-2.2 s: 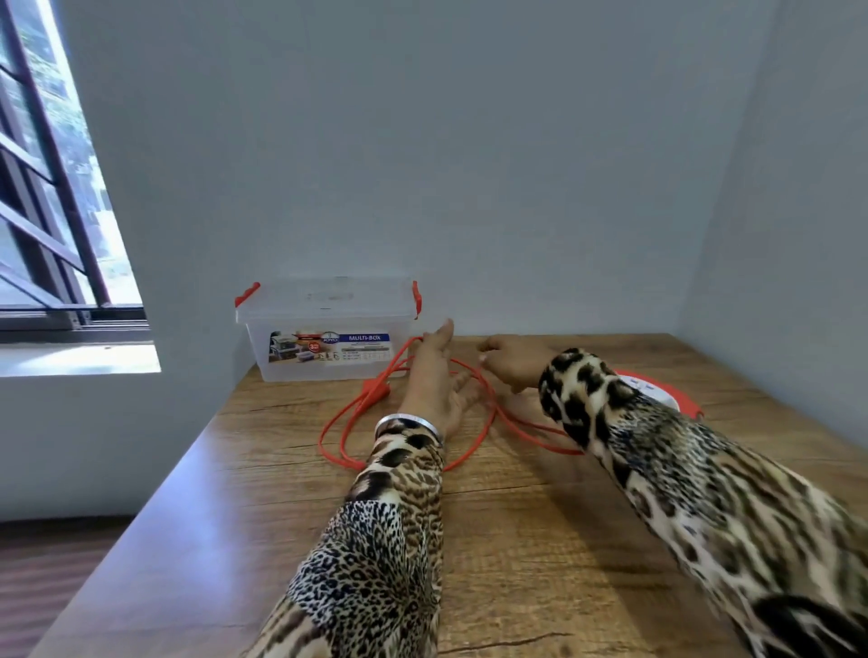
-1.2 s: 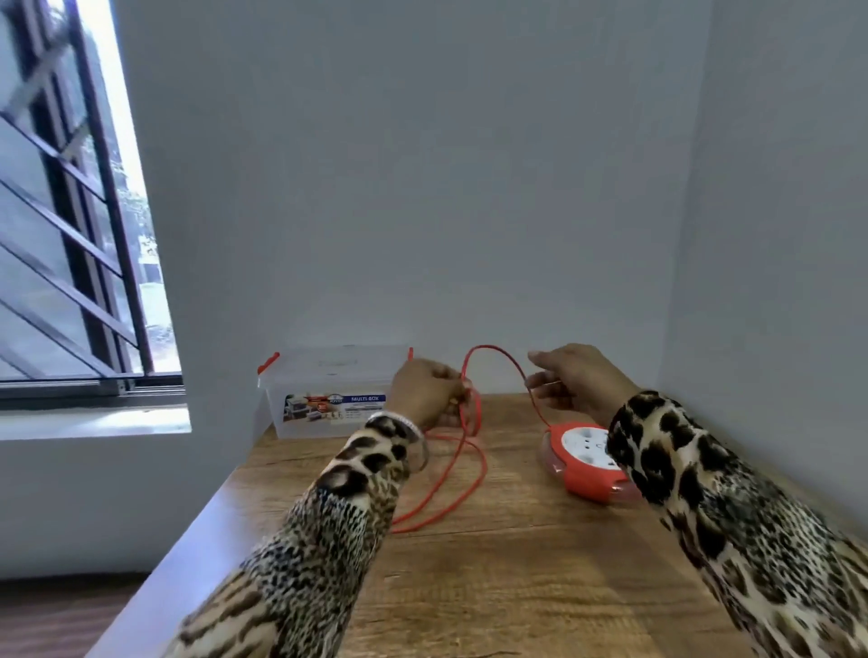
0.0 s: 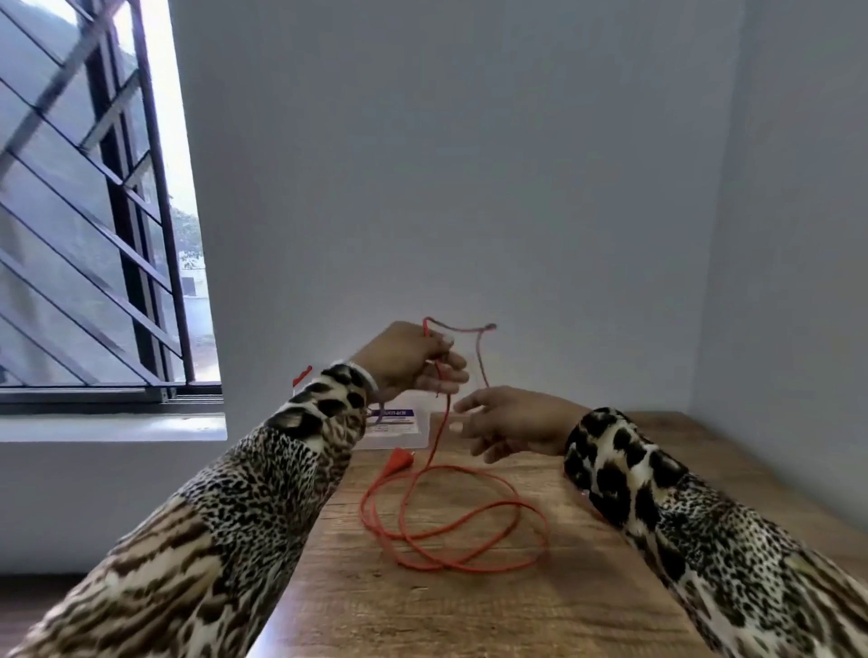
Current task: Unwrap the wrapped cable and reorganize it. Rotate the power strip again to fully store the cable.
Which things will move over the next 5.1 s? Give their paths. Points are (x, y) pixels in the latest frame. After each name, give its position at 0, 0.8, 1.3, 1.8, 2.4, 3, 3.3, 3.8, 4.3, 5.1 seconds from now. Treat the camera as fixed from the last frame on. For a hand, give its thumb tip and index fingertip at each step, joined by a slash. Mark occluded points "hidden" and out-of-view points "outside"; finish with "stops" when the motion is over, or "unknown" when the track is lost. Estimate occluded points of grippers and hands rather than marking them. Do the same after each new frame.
red and white extension reel with cord: (601, 508) (601, 508) (601, 508) (601, 508) (601, 508) (601, 508) (601, 508) (625, 473) (593, 435) (593, 444)
left hand: (447, 335)/(454, 347) (373, 335)/(373, 366) (379, 562)/(396, 526) (202, 438)/(198, 447) (271, 368)/(280, 362) (317, 444)/(315, 440) (507, 457)/(494, 471) (604, 477)/(590, 468) (577, 453)/(556, 427) (580, 450)/(556, 404)
right hand: (453, 420)/(453, 425) (391, 463)/(391, 463) (476, 402)/(472, 401) (506, 409)/(496, 410) (466, 417)/(459, 417) (481, 495)/(501, 498) (563, 436)/(578, 446) (644, 440)/(664, 447) (619, 455)/(596, 421) (600, 452)/(596, 410)

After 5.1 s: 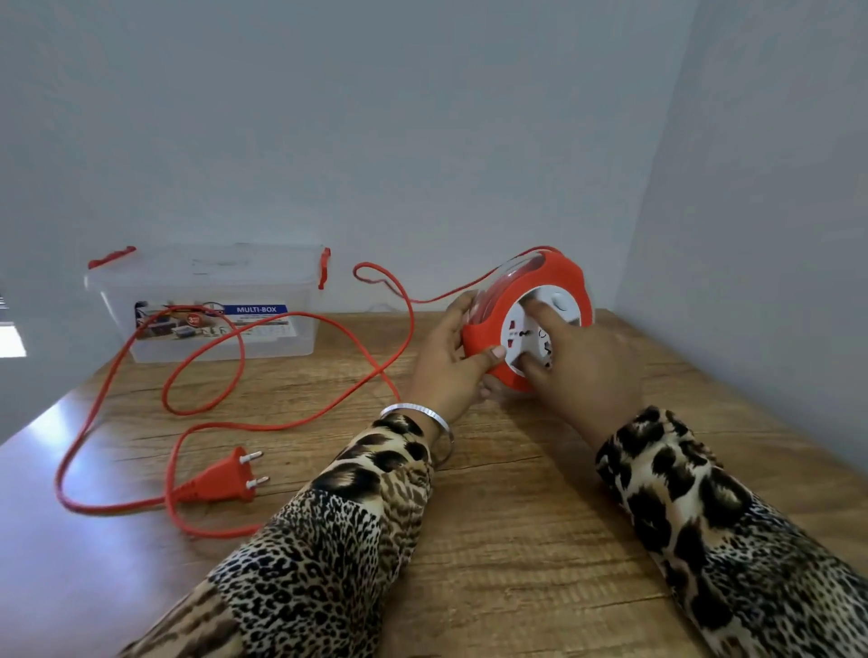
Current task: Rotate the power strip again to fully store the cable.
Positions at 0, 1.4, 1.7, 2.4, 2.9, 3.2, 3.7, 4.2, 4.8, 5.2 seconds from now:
red and white extension reel with cord: (532, 322) (550, 301) (550, 300) (554, 298) (549, 309) (535, 313) (557, 313) (555, 309) (526, 320) (539, 310)
left hand: (502, 348)/(477, 291) (492, 344)/(469, 289) (498, 346)/(478, 294) (497, 353)/(473, 317) (489, 356)/(463, 326) (489, 373)/(466, 342) (509, 377)/(483, 335) (510, 367)/(480, 324) (468, 322)/(459, 292) (490, 316)/(473, 281)

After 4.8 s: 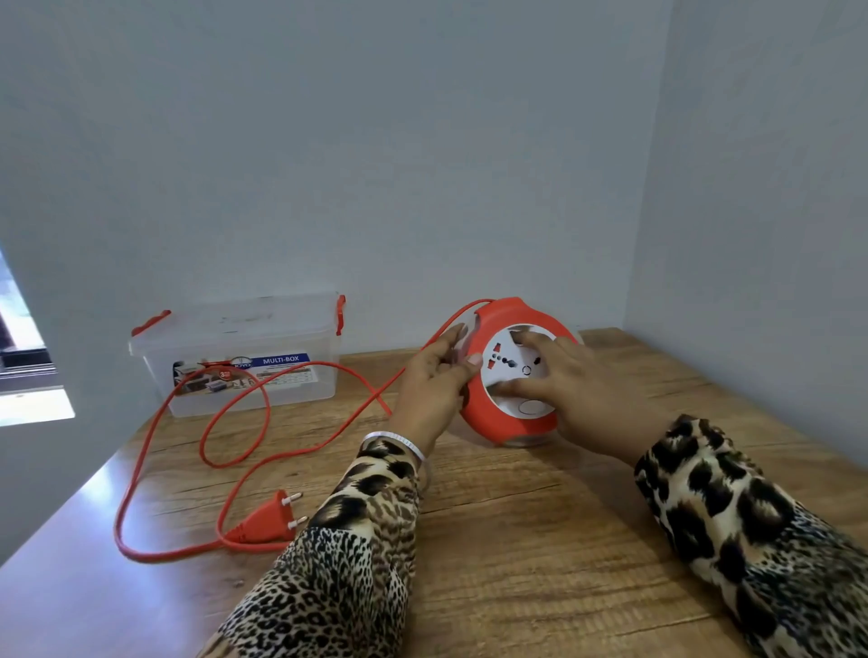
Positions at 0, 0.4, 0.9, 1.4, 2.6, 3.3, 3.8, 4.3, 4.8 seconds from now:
red and white extension reel with cord: (517, 370) (526, 366) (551, 358) (536, 357) (541, 358) (525, 359) (530, 361) (529, 359) (541, 357)
left hand: (477, 358)/(467, 329) (497, 351)/(479, 318) (535, 376)/(512, 333) (509, 367)/(478, 327) (511, 369)/(490, 320) (486, 362)/(466, 320) (490, 360)/(485, 312) (492, 355)/(487, 309) (513, 377)/(493, 332)
right hand: (539, 422)/(494, 390) (542, 398)/(504, 357) (538, 356)/(565, 337) (556, 368)/(549, 373) (519, 372)/(544, 327) (557, 365)/(556, 361) (543, 417)/(506, 385) (542, 393)/(506, 370) (521, 365)/(552, 324)

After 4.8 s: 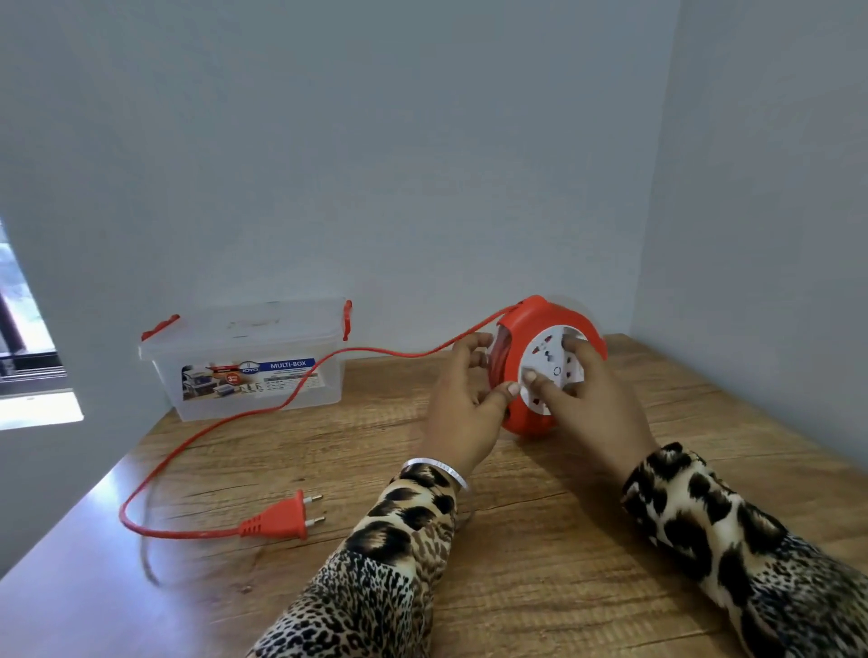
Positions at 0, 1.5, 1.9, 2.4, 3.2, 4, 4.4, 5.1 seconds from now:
red and white extension reel with cord: (548, 364) (520, 374) (532, 368) (561, 368) (524, 367) (535, 370) (553, 365) (516, 371)
left hand: (520, 383)/(500, 338) (481, 358)/(473, 319) (500, 363)/(486, 319) (541, 398)/(515, 359) (486, 373)/(473, 336) (502, 374)/(487, 337) (533, 383)/(512, 342) (479, 371)/(470, 339)
right hand: (528, 371)/(559, 331) (541, 424)/(503, 389) (548, 396)/(517, 357) (540, 388)/(561, 336) (557, 381)/(550, 376) (524, 400)/(530, 341) (537, 365)/(567, 341) (549, 392)/(554, 360)

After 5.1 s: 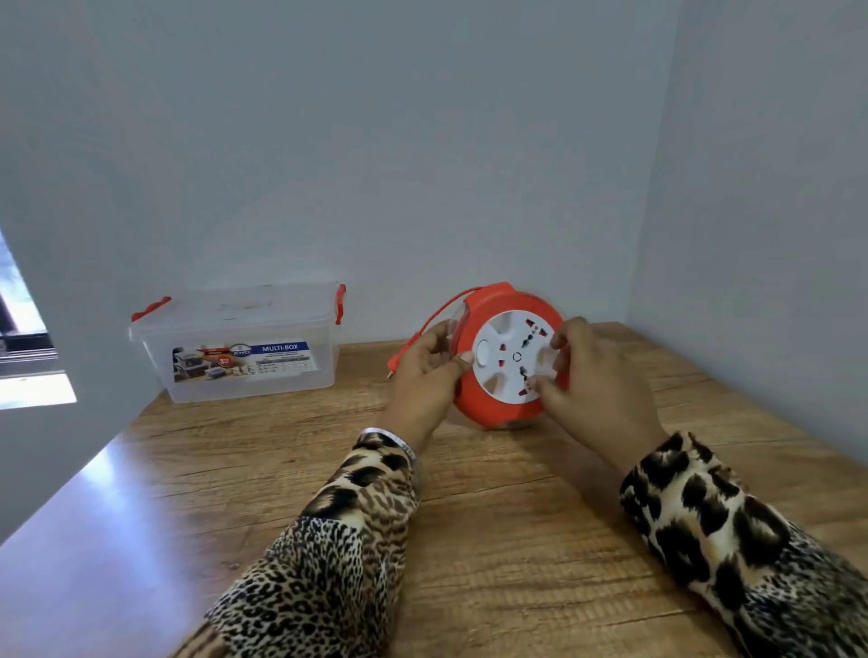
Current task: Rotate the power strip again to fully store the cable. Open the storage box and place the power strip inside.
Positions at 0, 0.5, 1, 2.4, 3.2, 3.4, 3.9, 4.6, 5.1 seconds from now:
red and white extension reel with cord: (509, 355) (514, 359) (514, 354) (533, 359) (514, 390) (512, 390) (528, 357) (515, 368) (515, 368)
clear storage box with red latches: (243, 354) (243, 354) (243, 354) (243, 354) (243, 354) (243, 354) (243, 354) (248, 344) (282, 395)
clear plastic lid: (239, 307) (239, 307) (239, 307) (239, 307) (239, 307) (239, 307) (239, 307) (246, 300) (281, 364)
left hand: (472, 355)/(463, 324) (480, 356)/(476, 318) (484, 348)/(476, 309) (509, 391)/(479, 372) (494, 383)/(479, 398) (493, 384)/(462, 401) (432, 406)/(426, 401) (245, 310)/(237, 308) (193, 347)/(181, 349)
right hand: (541, 377)/(546, 345) (544, 402)/(500, 385) (536, 393)/(498, 375) (554, 381)/(519, 334) (523, 380)/(510, 363) (522, 382)/(511, 363) (468, 377)/(480, 363) (281, 306)/(305, 302) (384, 338)/(404, 329)

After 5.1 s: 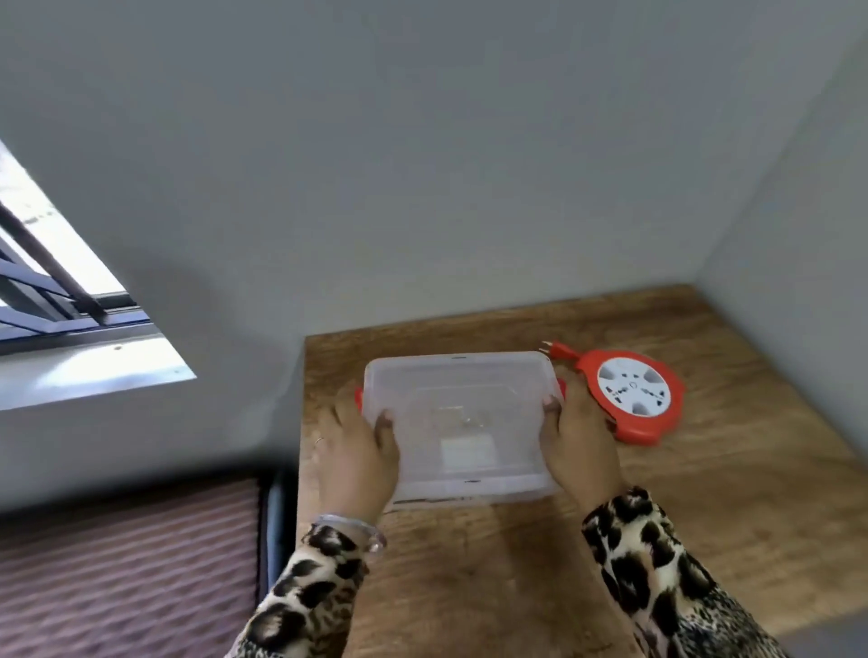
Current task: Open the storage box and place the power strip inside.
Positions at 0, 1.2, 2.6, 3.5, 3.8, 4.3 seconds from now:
red and white extension reel with cord: (632, 392) (632, 392) (632, 392) (631, 393) (640, 396) (679, 357)
clear plastic lid: (461, 419) (462, 421) (543, 316) (787, 388) stops
left hand: (387, 413)/(361, 400) (347, 352)/(377, 357) (388, 303)/(399, 292) (646, 392)/(589, 379) (645, 398)/(599, 387) (654, 355)/(611, 337)
right hand: (551, 398)/(557, 379) (534, 352)/(533, 352) (687, 271)/(685, 269) (762, 468)/(731, 450) (724, 420)/(713, 393) (696, 348)/(676, 338)

